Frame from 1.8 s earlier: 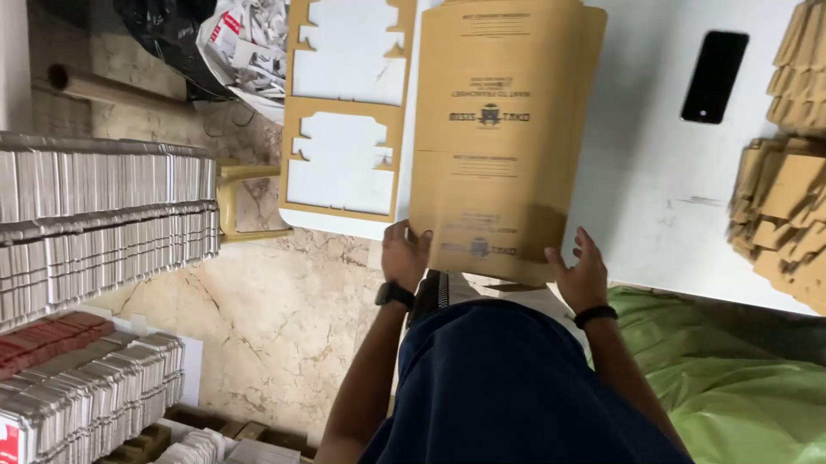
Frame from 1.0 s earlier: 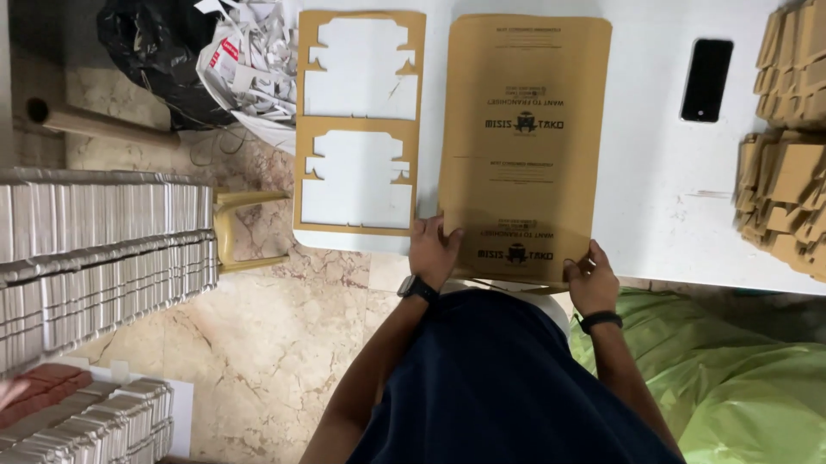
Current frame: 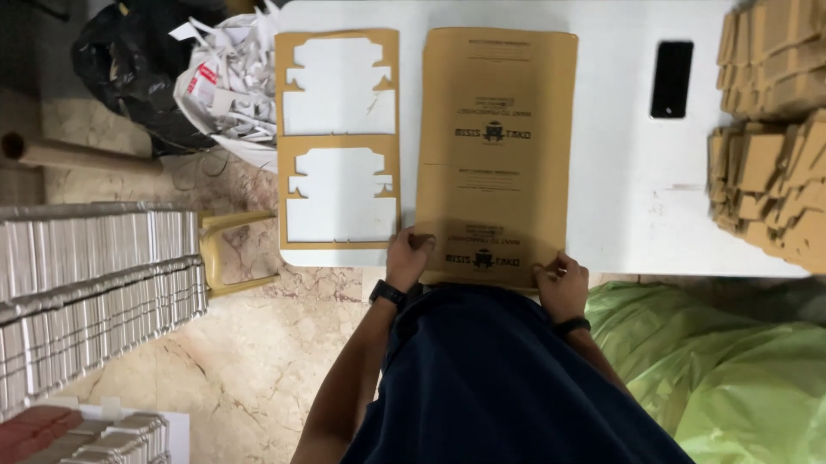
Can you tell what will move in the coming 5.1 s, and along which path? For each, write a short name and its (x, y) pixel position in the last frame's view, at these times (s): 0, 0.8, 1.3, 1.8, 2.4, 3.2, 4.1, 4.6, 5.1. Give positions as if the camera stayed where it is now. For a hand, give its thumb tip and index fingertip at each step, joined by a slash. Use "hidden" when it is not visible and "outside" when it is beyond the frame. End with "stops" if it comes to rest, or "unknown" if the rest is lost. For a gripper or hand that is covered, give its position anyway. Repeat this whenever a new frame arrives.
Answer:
left hand: (434, 238)/(415, 229) (464, 233)/(423, 217) (449, 247)/(423, 233) (436, 256)/(413, 236) (436, 240)/(422, 222) (432, 223)/(428, 213) (441, 243)/(415, 240) (461, 238)/(420, 225) (464, 238)/(428, 233)
right hand: (536, 270)/(564, 255) (567, 257)/(576, 251) (550, 257)/(561, 248) (529, 268)/(558, 256) (524, 261)/(541, 259) (544, 245)/(554, 244) (542, 258)/(550, 252) (532, 249)/(547, 252) (656, 123)/(695, 113)

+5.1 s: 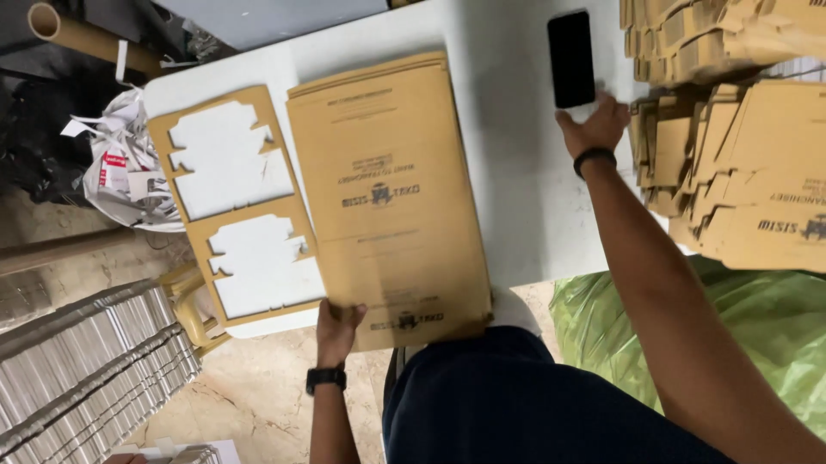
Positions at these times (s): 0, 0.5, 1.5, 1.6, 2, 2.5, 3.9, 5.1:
stack of printed brown cardboard sheets: (387, 213) (386, 217) (394, 220) (389, 228) (395, 240) (398, 230) (354, 153) (323, 211)
left hand: (370, 301)/(343, 295) (366, 306)/(346, 297) (370, 312)/(366, 298) (370, 316)/(367, 294) (369, 320)/(355, 293) (332, 262)/(334, 264) (258, 212)/(228, 177) (176, 320)/(84, 257)
right hand: (560, 116)/(602, 96) (552, 80)/(591, 53) (455, 290)/(487, 266) (456, 296)/(487, 273) (453, 317)/(480, 287) (470, 299)/(476, 272) (470, 259)/(488, 226) (461, 281)/(467, 251)

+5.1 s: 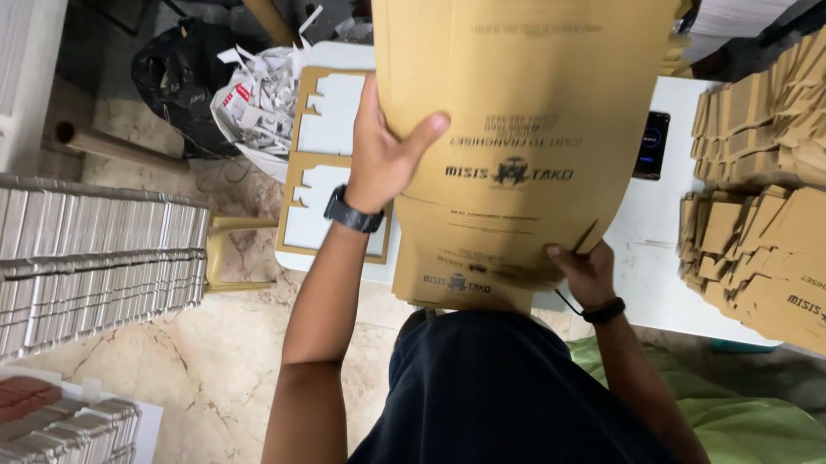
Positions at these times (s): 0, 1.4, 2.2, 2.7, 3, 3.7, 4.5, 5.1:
stack of printed brown cardboard sheets: (514, 122) (483, 214) (496, 171) (499, 149) (486, 193) (484, 198) (472, 207) (469, 210)
left hand: (446, 117)/(408, 56) (389, 239)/(399, 260) (437, 183)/(428, 198) (430, 178)/(432, 173) (413, 224)/(410, 195) (451, 244)/(421, 251) (432, 288)/(409, 280) (426, 286)/(413, 284)
right hand: (549, 248)/(559, 228) (539, 257)/(540, 239) (547, 213)/(552, 213) (557, 204)/(566, 212) (570, 240)/(577, 220) (521, 278)/(535, 260) (638, 127)/(653, 110) (608, 208)/(621, 195)

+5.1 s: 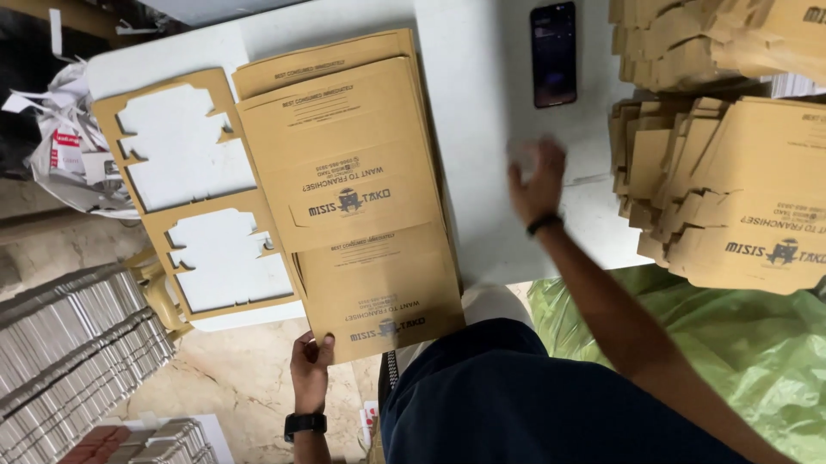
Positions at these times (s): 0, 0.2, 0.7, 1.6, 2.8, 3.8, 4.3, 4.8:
left hand: (329, 338)/(320, 332) (332, 334)/(333, 315) (340, 340)/(333, 322) (345, 328)/(335, 325) (336, 331)/(320, 355) (343, 322)/(337, 327) (344, 322)/(337, 321) (340, 329)/(333, 333)
right hand: (514, 166)/(525, 146) (477, 266)/(480, 258) (453, 310)/(461, 296) (369, 332)/(390, 339) (336, 332)/(360, 330) (338, 329)/(363, 328) (345, 330)/(364, 321) (343, 336)/(353, 345)

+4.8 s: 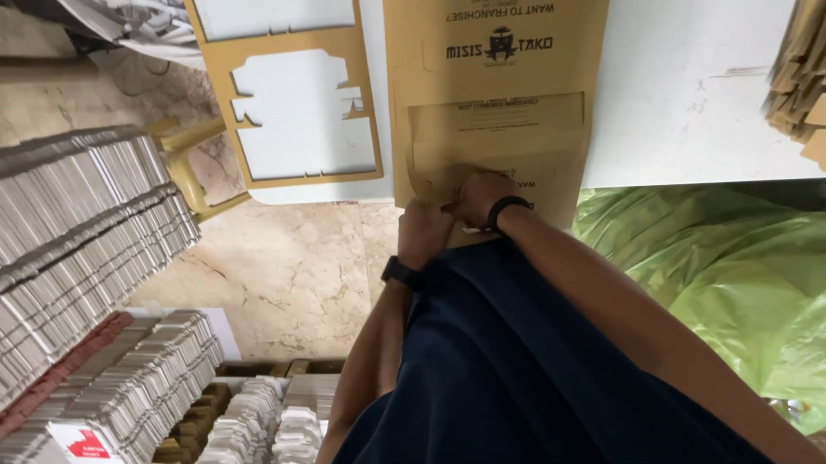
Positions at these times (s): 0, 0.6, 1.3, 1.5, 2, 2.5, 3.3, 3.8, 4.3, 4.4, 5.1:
stack of printed brown cardboard sheets: (497, 88) (503, 82) (501, 85) (500, 85) (500, 83) (501, 82) (499, 77) (500, 79) (503, 67) (507, 59) (520, 88)
left hand: (461, 200)/(440, 208) (471, 197)/(441, 196) (432, 192)/(425, 204) (436, 190)/(417, 194) (427, 171)/(416, 188) (431, 182)/(418, 195) (433, 177)/(417, 178) (449, 171)/(429, 169) (460, 176)/(441, 185) (457, 186)/(435, 161) (433, 177)/(454, 171)
right hand: (454, 212)/(467, 221) (465, 201)/(472, 210) (414, 165)/(446, 185) (417, 164)/(442, 187) (435, 199)/(451, 216) (446, 194)/(453, 205) (451, 183)/(453, 197) (456, 172)/(460, 189) (448, 178)/(453, 167) (440, 172)/(441, 178) (557, 186)/(572, 186)

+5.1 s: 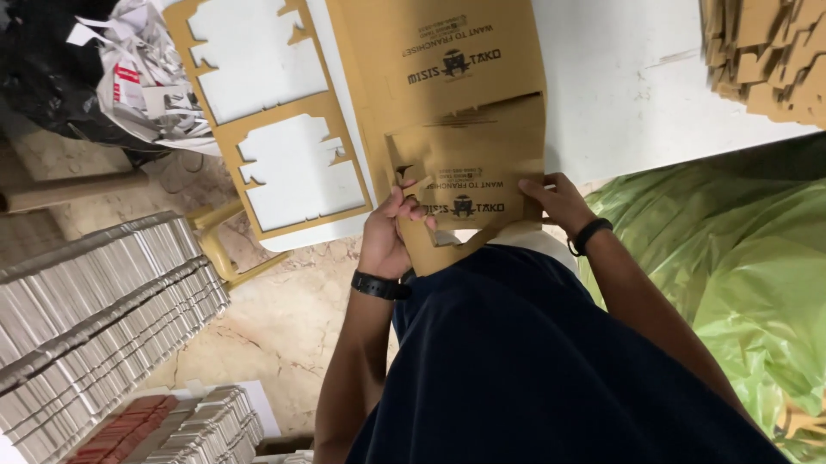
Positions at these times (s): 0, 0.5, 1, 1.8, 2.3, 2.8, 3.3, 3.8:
left hand: (397, 187)/(415, 180) (410, 193)/(394, 197) (514, 145)/(458, 89) (518, 192)/(492, 128) (511, 204)/(504, 127) (512, 208)/(503, 122) (518, 175)/(471, 115) (508, 174)/(468, 116)
right hand: (516, 181)/(538, 183) (527, 186)/(539, 186) (513, 189)/(526, 200) (527, 199)/(534, 209) (514, 191)/(512, 194) (519, 190)/(512, 197) (508, 164)/(532, 180) (515, 172)/(542, 183)

